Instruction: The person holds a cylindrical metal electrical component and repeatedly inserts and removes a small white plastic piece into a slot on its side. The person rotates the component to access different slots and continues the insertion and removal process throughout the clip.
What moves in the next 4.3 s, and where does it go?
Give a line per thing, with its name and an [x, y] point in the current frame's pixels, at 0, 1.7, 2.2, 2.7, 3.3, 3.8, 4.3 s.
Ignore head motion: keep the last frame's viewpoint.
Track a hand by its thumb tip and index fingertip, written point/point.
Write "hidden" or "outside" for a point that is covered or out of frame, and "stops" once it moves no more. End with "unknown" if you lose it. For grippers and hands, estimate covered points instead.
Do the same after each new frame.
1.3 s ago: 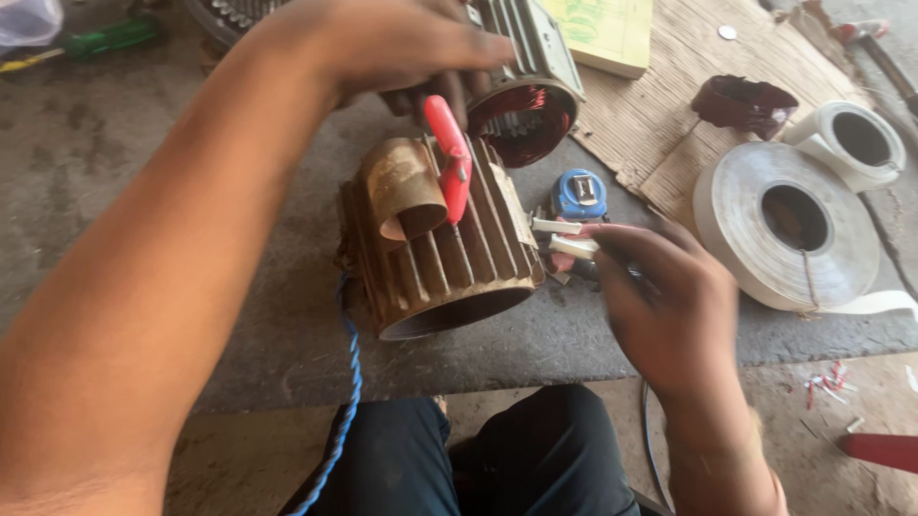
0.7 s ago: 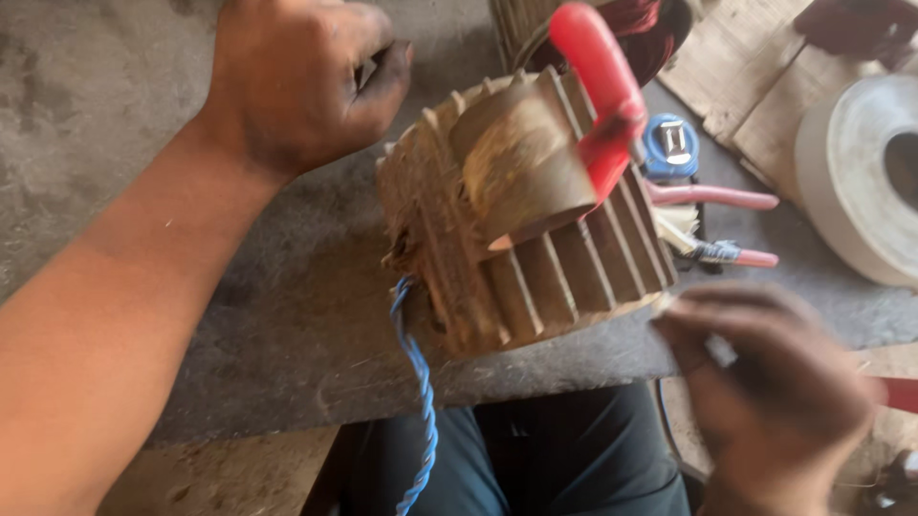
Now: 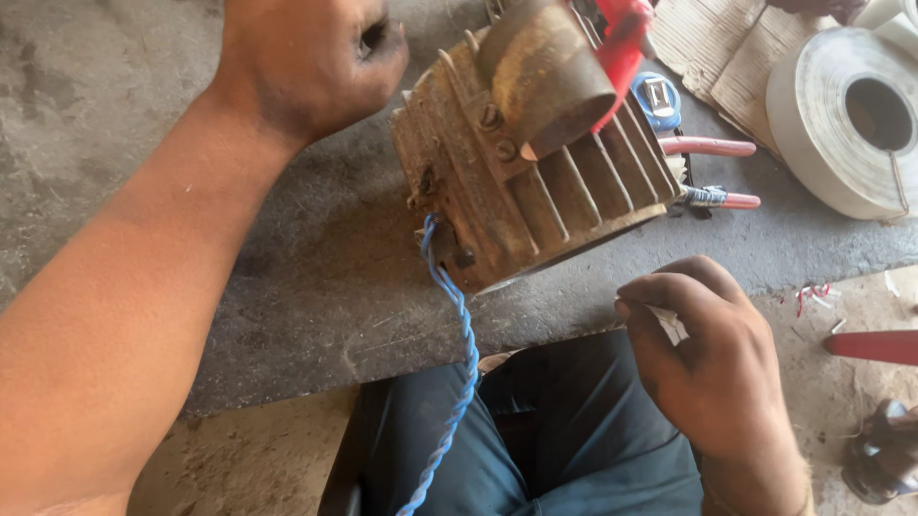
small white plastic strip: hidden hidden hidden [716, 200] [618, 278] [578, 292] hidden
left hand: [391, 31]/[369, 49] [471, 72]/[427, 67] unknown
right hand: [629, 304]/[630, 285] [541, 250]/[569, 213] [559, 254]/[584, 223] [708, 213]/[719, 189] [633, 303]/[640, 284] [577, 304]/[596, 282] [557, 270]/[563, 227]

